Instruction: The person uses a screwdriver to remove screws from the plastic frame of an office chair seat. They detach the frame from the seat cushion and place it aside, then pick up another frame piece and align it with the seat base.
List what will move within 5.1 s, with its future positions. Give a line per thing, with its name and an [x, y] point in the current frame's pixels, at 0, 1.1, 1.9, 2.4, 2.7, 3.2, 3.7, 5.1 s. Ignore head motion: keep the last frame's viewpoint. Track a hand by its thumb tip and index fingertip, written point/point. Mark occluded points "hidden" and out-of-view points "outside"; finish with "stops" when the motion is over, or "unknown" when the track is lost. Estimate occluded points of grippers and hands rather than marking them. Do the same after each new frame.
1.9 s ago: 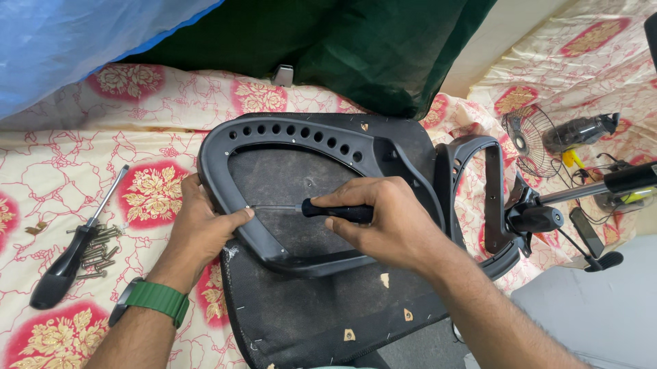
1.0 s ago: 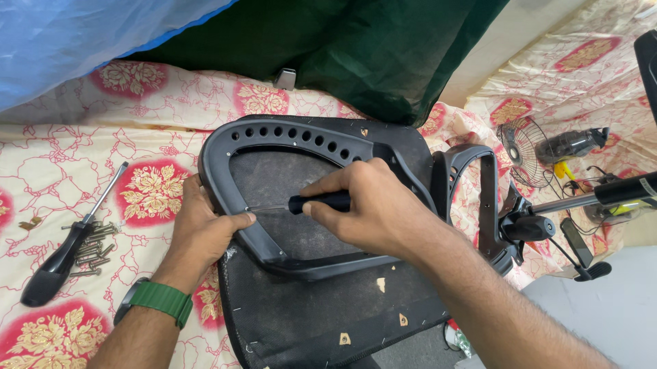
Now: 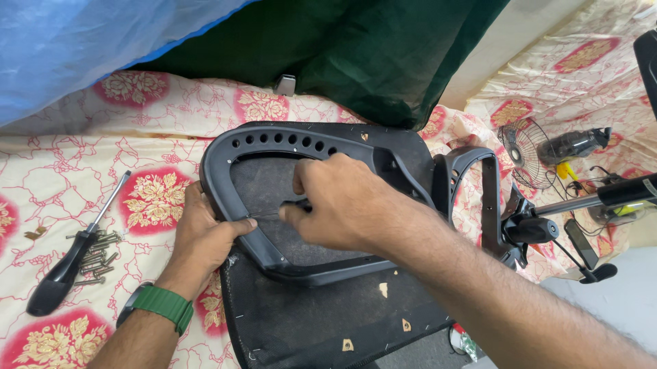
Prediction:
left hand: [254, 222]/[220, 184] [252, 219]/[242, 201] [252, 221]/[241, 200] [253, 222]/[244, 201] [255, 221]/[243, 198] [253, 221]/[241, 201] [250, 220]/[239, 199] [237, 207]/[237, 209]
right hand: [294, 217]/[312, 195] [322, 210]/[304, 194] [319, 218]/[295, 196] [283, 234]/[295, 181] [297, 217]/[297, 191] [308, 234]/[297, 208] [284, 241]/[299, 188] [303, 214]/[319, 199]

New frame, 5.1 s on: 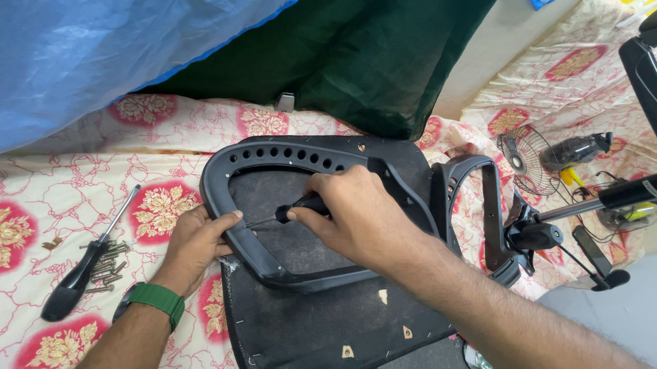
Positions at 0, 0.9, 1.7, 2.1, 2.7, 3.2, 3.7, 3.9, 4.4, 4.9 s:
black-handled Phillips screwdriver: [286, 213] [279, 216] [248, 223] [262, 225] [271, 225] [272, 224] [269, 224] [280, 224] [373, 197] [464, 258]
black plastic armrest frame: [318, 213] [316, 209] [316, 211] [317, 212] [318, 213] [317, 213] [320, 212] [321, 215] [318, 210] [333, 215]
left hand: [236, 214]/[237, 215] [230, 186]/[222, 218] [216, 179]/[220, 213] [216, 180]/[223, 214] [219, 180]/[221, 214] [217, 182]/[223, 218] [218, 181]/[221, 215] [220, 179]/[223, 213] [224, 176]/[229, 212] [246, 195]/[242, 203]
right hand: [290, 215]/[308, 201] [278, 218]/[298, 208] [270, 245]/[278, 242] [271, 243]/[284, 234] [304, 248]/[293, 242] [286, 234]/[298, 238] [277, 230]/[292, 226] [289, 232]/[298, 226] [382, 211]/[373, 202] [444, 242]/[445, 256]

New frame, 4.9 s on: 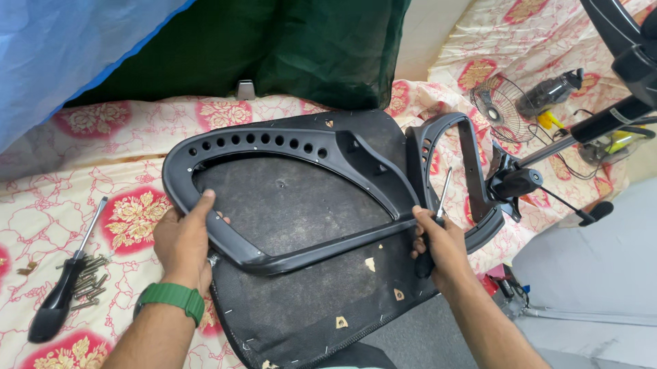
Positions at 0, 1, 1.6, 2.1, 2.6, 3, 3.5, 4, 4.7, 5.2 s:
black-handled Phillips screwdriver: [437, 220] [413, 221] [321, 200] [310, 224] [308, 223] [336, 218] [448, 181] [435, 163] [455, 154] [434, 242]
black plastic armrest frame: [296, 199] [289, 206] [145, 228] [62, 245] [57, 274] [58, 272] [61, 269] [43, 278] stops
black plastic armrest frame: [454, 180] [454, 180] [454, 180] [454, 180] [454, 180] [454, 180] [448, 191] [433, 186] [453, 185] [444, 204]
left hand: [208, 195]/[207, 204] [168, 188]/[198, 211] outside/[40, 313] outside outside outside outside [339, 267]/[326, 283] [359, 259]/[353, 274] [441, 212]/[385, 187]
right hand: [416, 208]/[420, 222] [387, 221]/[402, 217] [295, 208]/[307, 181] [289, 232]/[290, 217] [289, 231]/[288, 222] [321, 219]/[317, 218] [426, 176]/[432, 184] [415, 148]/[422, 162] [434, 143]/[435, 153] [412, 276]/[417, 256]

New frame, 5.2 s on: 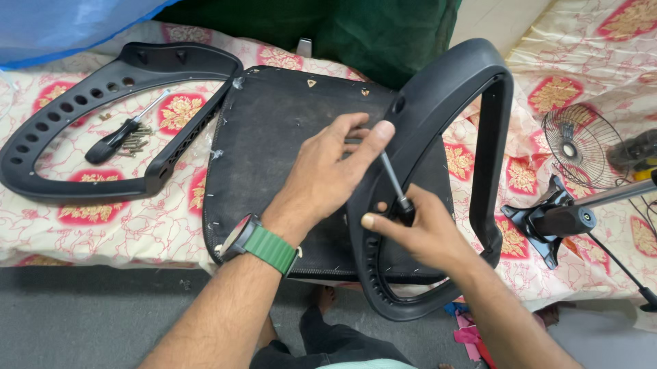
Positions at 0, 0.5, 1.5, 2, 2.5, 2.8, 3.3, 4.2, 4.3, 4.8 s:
black-handled Phillips screwdriver: [401, 201] [318, 289] [397, 257] [397, 264] [392, 261] [400, 264] [406, 255] [396, 250] [396, 248] [394, 244]
black plastic armrest frame: [436, 182] [353, 235] [307, 287] [308, 284] [301, 283] [309, 286] [313, 275] stops
black chair seat cushion: [308, 169] [308, 169] [308, 169] [308, 169] [332, 167] [334, 172] [331, 165] [335, 172] stops
left hand: [385, 133]/[362, 121] [337, 177]/[292, 165] [166, 244]/[194, 218] [189, 231]/[198, 230] [236, 211]/[230, 238] [241, 222]/[229, 243] [219, 228]/[217, 228] [260, 285]/[225, 246] [260, 284]/[226, 247] [256, 281]/[222, 245]
right hand: [365, 221]/[382, 212] [291, 318]/[312, 281] [384, 303]/[373, 243] [380, 289]/[379, 245] [374, 286]/[375, 240] [380, 287]/[381, 244] [385, 277]/[384, 234] [380, 276]/[381, 230] stops

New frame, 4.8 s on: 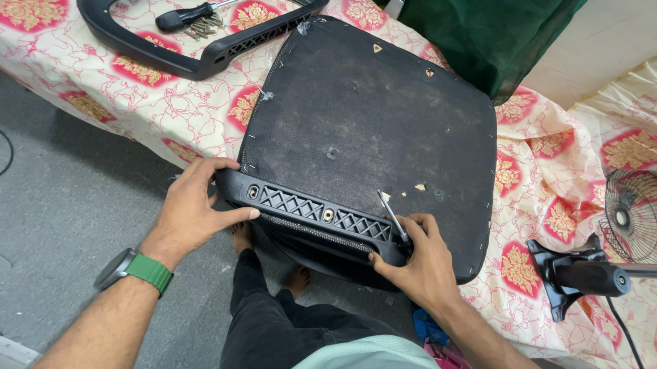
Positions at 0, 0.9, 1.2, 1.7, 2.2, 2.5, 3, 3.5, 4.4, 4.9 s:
black-handled Phillips screwdriver: [403, 237] [407, 238] [419, 244] stops
left hand: [255, 215]/[236, 167] [257, 217]/[239, 168] [256, 215]/[239, 167] [270, 219]/[268, 170] stops
right hand: [373, 259]/[398, 220] [375, 261]/[396, 222] [385, 265]/[402, 219] [385, 279]/[396, 217] stops

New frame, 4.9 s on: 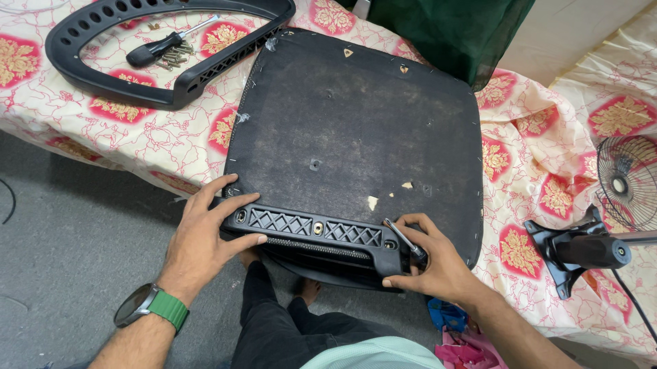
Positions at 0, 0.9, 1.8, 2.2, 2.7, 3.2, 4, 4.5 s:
black-handled Phillips screwdriver: [414, 250] [416, 252] [419, 245] [420, 236] [418, 210] [343, 174] [314, 178] [317, 187]
black plastic armrest frame: [313, 243] [314, 243] [312, 243] [315, 246] [300, 252] stops
left hand: [264, 245]/[257, 197] [266, 243]/[259, 197] [267, 248]/[256, 192] [273, 251]/[244, 182] [225, 188]/[215, 163] [149, 69]/[151, 63] [169, 70]/[181, 68] [171, 84]/[173, 78]
right hand: [386, 286]/[383, 227] [387, 287]/[383, 231] [383, 261]/[385, 221] [392, 241]/[393, 215] [392, 210]/[395, 194] [315, 166]/[325, 159] [290, 165]/[305, 163] [292, 172]/[309, 171]

